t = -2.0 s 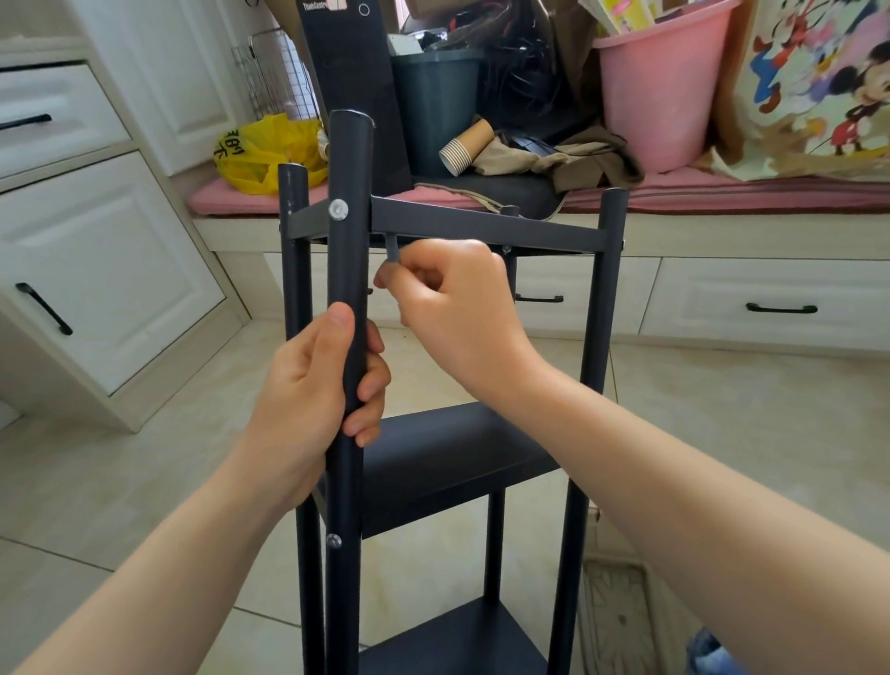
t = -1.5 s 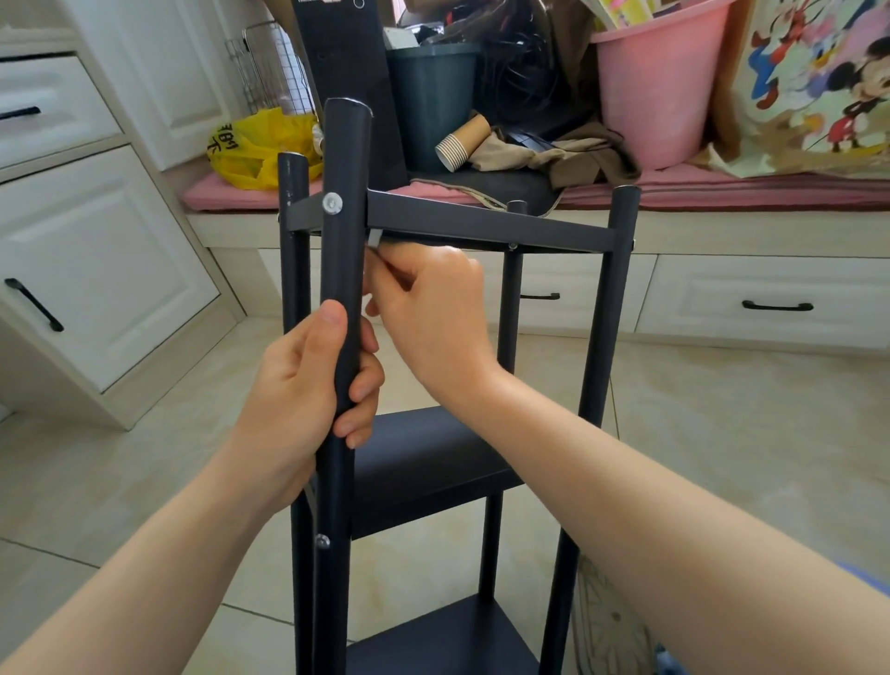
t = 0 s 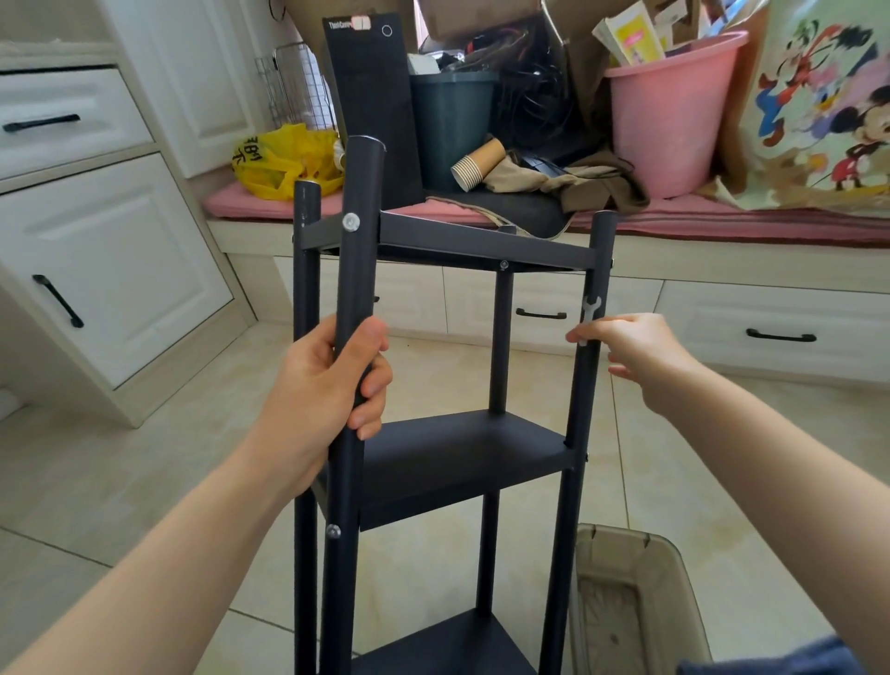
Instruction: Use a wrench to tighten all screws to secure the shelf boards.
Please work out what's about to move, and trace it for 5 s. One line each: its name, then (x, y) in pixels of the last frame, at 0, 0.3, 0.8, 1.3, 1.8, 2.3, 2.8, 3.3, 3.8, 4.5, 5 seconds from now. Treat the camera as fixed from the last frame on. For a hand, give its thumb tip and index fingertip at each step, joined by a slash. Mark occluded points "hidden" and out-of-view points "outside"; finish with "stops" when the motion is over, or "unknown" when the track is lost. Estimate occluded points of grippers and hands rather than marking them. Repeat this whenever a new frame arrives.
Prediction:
black three-tier shelf rack: (438, 463) (433, 465) (411, 454) (416, 424) (421, 450) (420, 459) (407, 461) (405, 448) (421, 457) (465, 474) (476, 495)
small silver wrench: (588, 317) (568, 316) (563, 316) (534, 285) (490, 315) (463, 325) (403, 307) (396, 271) (452, 286) (460, 270) (458, 264)
left hand: (384, 306)/(379, 350) (384, 321)/(369, 347) (315, 312)/(312, 344) (255, 304)/(266, 334) (270, 316)/(275, 339) (277, 324)/(266, 319) (447, 438)/(451, 375) (457, 413)/(448, 394) (417, 388)/(404, 384) (430, 394)/(423, 393) (427, 400)/(419, 402)
right hand: (573, 335)/(572, 337) (546, 336)/(552, 335) (548, 331)/(545, 337) (523, 309)/(517, 320) (482, 344)/(476, 357) (458, 358)/(450, 370) (401, 337)/(389, 355) (389, 298)/(372, 310) (444, 308)/(435, 322) (456, 286)/(448, 317) (462, 284)/(452, 321)

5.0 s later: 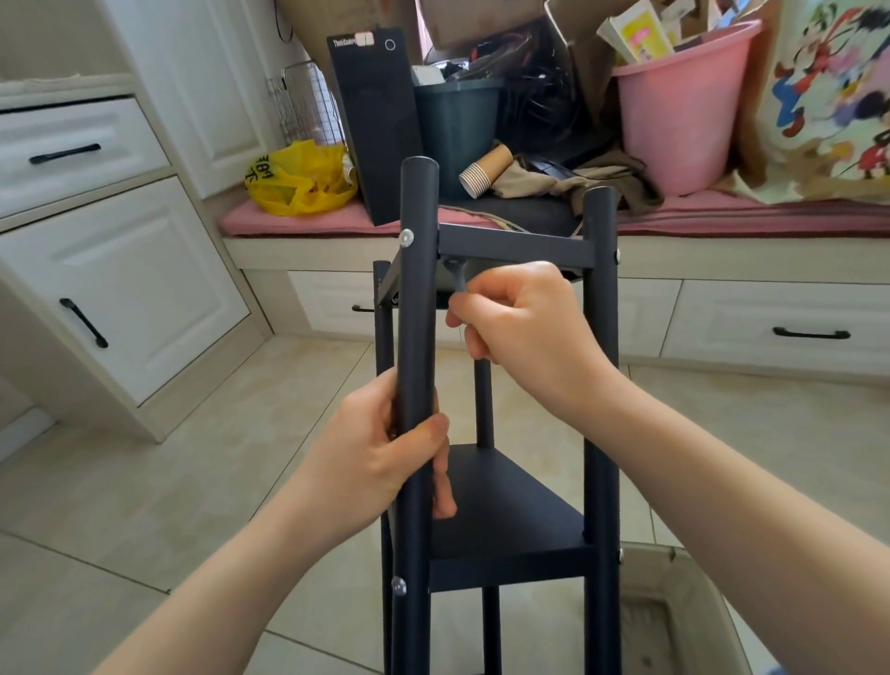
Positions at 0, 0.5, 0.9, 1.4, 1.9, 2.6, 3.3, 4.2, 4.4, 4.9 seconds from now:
black three-tier shelf rack: (487, 518) (485, 526) (488, 524) (496, 526) (496, 525) (500, 532) (499, 533) (490, 527) stops
small silver wrench: (460, 278) (462, 280) (455, 275) (444, 276) (454, 276) (453, 276) (454, 277) (454, 275) (449, 274) (436, 274)
left hand: (434, 419)/(425, 422) (441, 425)/(430, 426) (441, 425)/(429, 425) (443, 422)/(435, 423) (450, 422)/(442, 422) (455, 429)/(438, 429) (453, 425)/(438, 427) (439, 415)/(423, 426) (429, 416)/(422, 427) (428, 413)/(421, 423)
right hand: (466, 298)/(456, 336) (465, 288)/(464, 328) (458, 287)/(445, 328) (438, 289)/(426, 321) (454, 289)/(439, 328) (448, 292)/(429, 314) (448, 290)/(446, 335) (452, 283)/(452, 321) (444, 284)/(445, 323) (429, 286)/(422, 326)

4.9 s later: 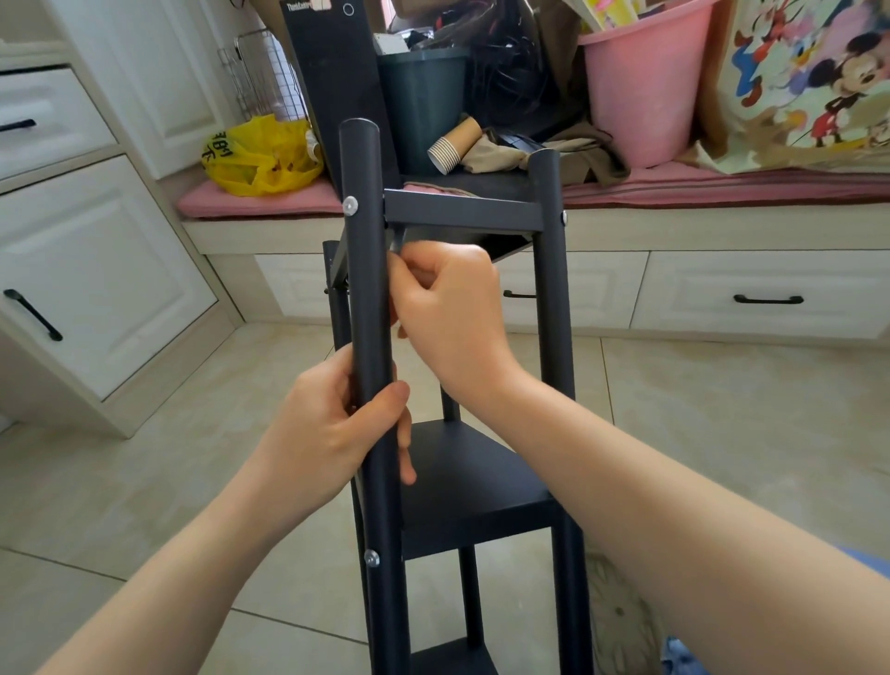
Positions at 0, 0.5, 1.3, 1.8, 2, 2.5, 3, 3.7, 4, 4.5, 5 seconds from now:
black three-tier shelf rack: (459, 487) (458, 485) (472, 496) (466, 487) (465, 488) (454, 474) (442, 475) (425, 417) (432, 420) (425, 429) (422, 422)
small silver wrench: (398, 242) (398, 244) (413, 241) (441, 246) (460, 256) (505, 271) (498, 282) (479, 240) (484, 244) (466, 253) (480, 267)
left hand: (396, 383)/(389, 393) (394, 382)/(398, 380) (425, 399)/(404, 403) (421, 381)/(407, 391) (424, 382)/(411, 386) (406, 363)/(397, 377) (383, 367)/(382, 374) (361, 346)/(358, 351) (367, 344)/(371, 334) (343, 452)/(347, 440) (394, 484)/(405, 511)
right hand: (391, 255)/(385, 295) (394, 264)/(380, 279) (403, 251)/(413, 284) (436, 264)/(427, 296) (467, 273)/(455, 304) (506, 289)/(509, 309) (500, 303)/(497, 335) (483, 257)/(474, 285) (488, 266)/(476, 291) (471, 270)/(460, 296) (485, 284)/(467, 310)

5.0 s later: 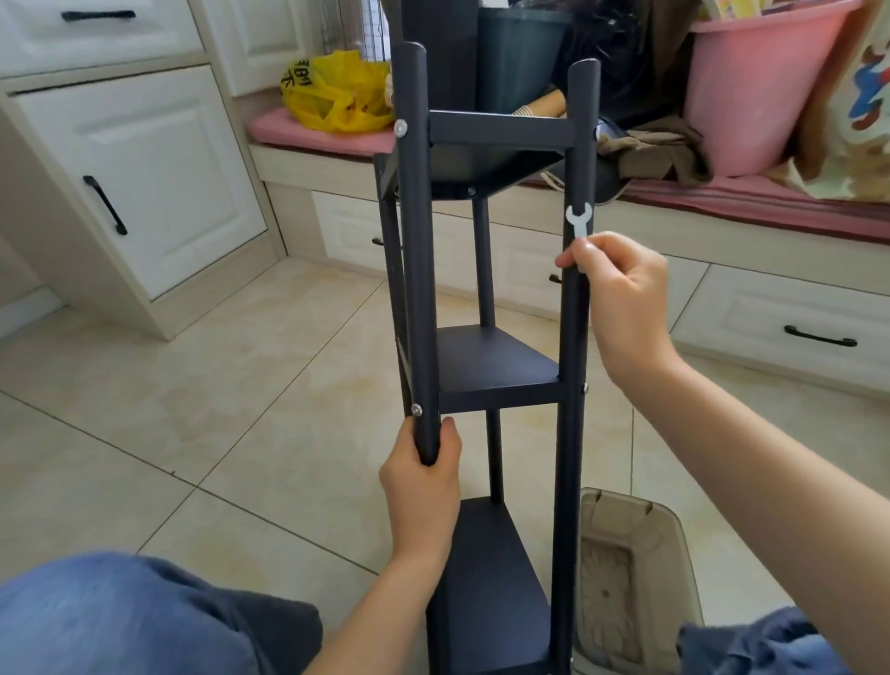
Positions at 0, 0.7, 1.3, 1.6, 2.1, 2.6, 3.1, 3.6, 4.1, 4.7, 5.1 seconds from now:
black three-tier shelf rack: (487, 367) (474, 346) (469, 329) stops
small silver wrench: (580, 230) (482, 392) (455, 351) (448, 342) (438, 340) (440, 338) (435, 338) (440, 345) (438, 340) (431, 339) (438, 339)
left hand: (444, 421)/(452, 446) (432, 376)/(436, 382) (425, 350)/(430, 353) (422, 347)/(424, 341) (421, 344)/(422, 335) (422, 342)/(422, 335) (424, 344)/(425, 334) (421, 345)/(425, 339) (414, 345)/(426, 346) (409, 345)/(423, 346) (408, 347)/(422, 357)
right hand: (579, 247)/(557, 269) (480, 406)/(467, 419) (461, 359)/(449, 379) (453, 346)/(440, 364) (445, 347)/(440, 376) (440, 342)/(434, 369) (433, 345)/(429, 364) (440, 353)/(434, 377) (443, 347)/(434, 374) (424, 343)/(416, 367) (439, 347)/(434, 378)

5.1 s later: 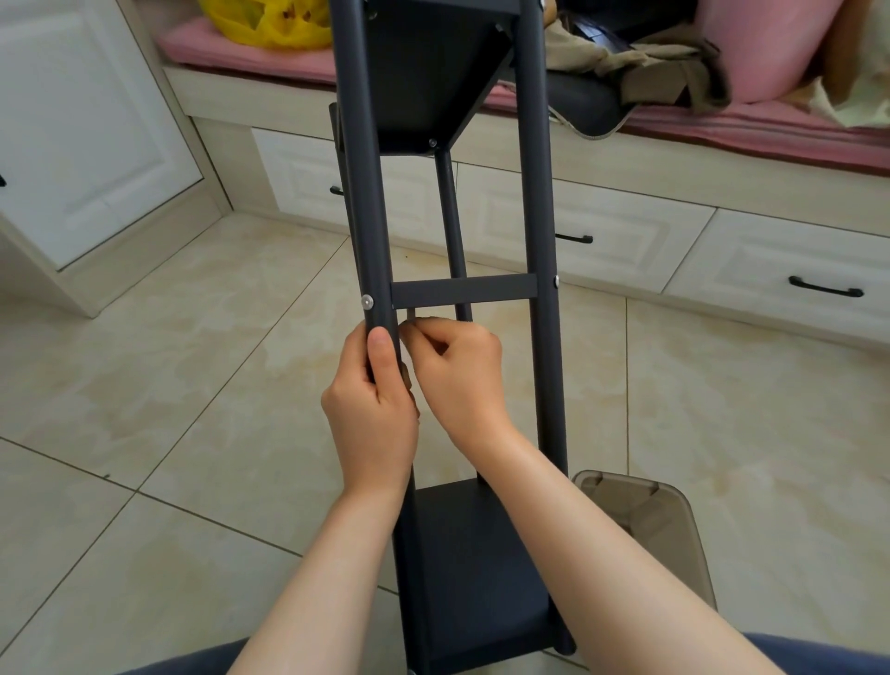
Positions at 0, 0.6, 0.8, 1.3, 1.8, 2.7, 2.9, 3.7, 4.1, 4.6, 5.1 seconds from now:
black three-tier shelf rack: (453, 294) (454, 295) (455, 294) (454, 296) (456, 298) (467, 327) (471, 331) (447, 325) (444, 337) (412, 337) (418, 333)
small silver wrench: (410, 316) (411, 318) (406, 318) (405, 317) (413, 321) (587, 281) (555, 276) (527, 218) (483, 251) (401, 231) (405, 232)
left hand: (368, 331)/(390, 340) (369, 331)/(396, 350) (369, 332)/(395, 345) (368, 334)/(391, 343) (369, 336)/(391, 348) (400, 374)/(408, 389) (402, 389)/(408, 406) (352, 370)/(371, 391) (321, 371)/(344, 394) (466, 402)/(408, 351) (454, 432)/(439, 411)
right hand: (412, 326)/(406, 368) (415, 323)/(412, 362) (407, 324)/(403, 359) (405, 325)/(400, 351) (415, 334)/(408, 363) (567, 303)/(562, 321) (540, 298)/(544, 323) (509, 250)/(496, 268) (466, 277)/(455, 294) (407, 258)/(399, 271) (394, 257)/(393, 273)

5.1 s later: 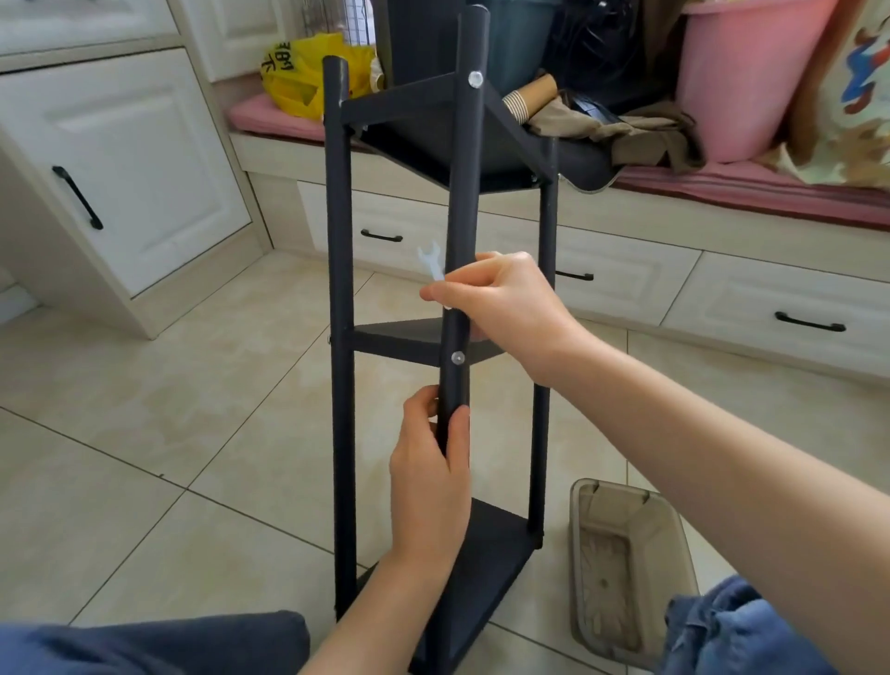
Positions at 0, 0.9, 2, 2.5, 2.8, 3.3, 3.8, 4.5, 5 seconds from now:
black three-tier shelf rack: (442, 338) (464, 326) (476, 319) (468, 312) (469, 310) (471, 308) stops
small silver wrench: (435, 269) (475, 253) (488, 337) (450, 349) (451, 330) (451, 322) (447, 321) (441, 321) (449, 327)
left hand: (467, 410)/(456, 396) (452, 384)/(423, 358) (422, 358)/(404, 338) (426, 347)/(403, 324) (425, 343)/(407, 322) (430, 339)/(419, 324) (431, 340)/(424, 318) (426, 342)/(420, 317) (423, 341)/(420, 319)
right hand: (428, 285)/(426, 297) (466, 276)/(452, 279) (473, 348)/(464, 349) (446, 356)/(430, 366) (447, 344)/(437, 358) (452, 331)/(439, 346) (440, 321)/(432, 343) (434, 326)/(426, 344) (446, 335)/(434, 348)

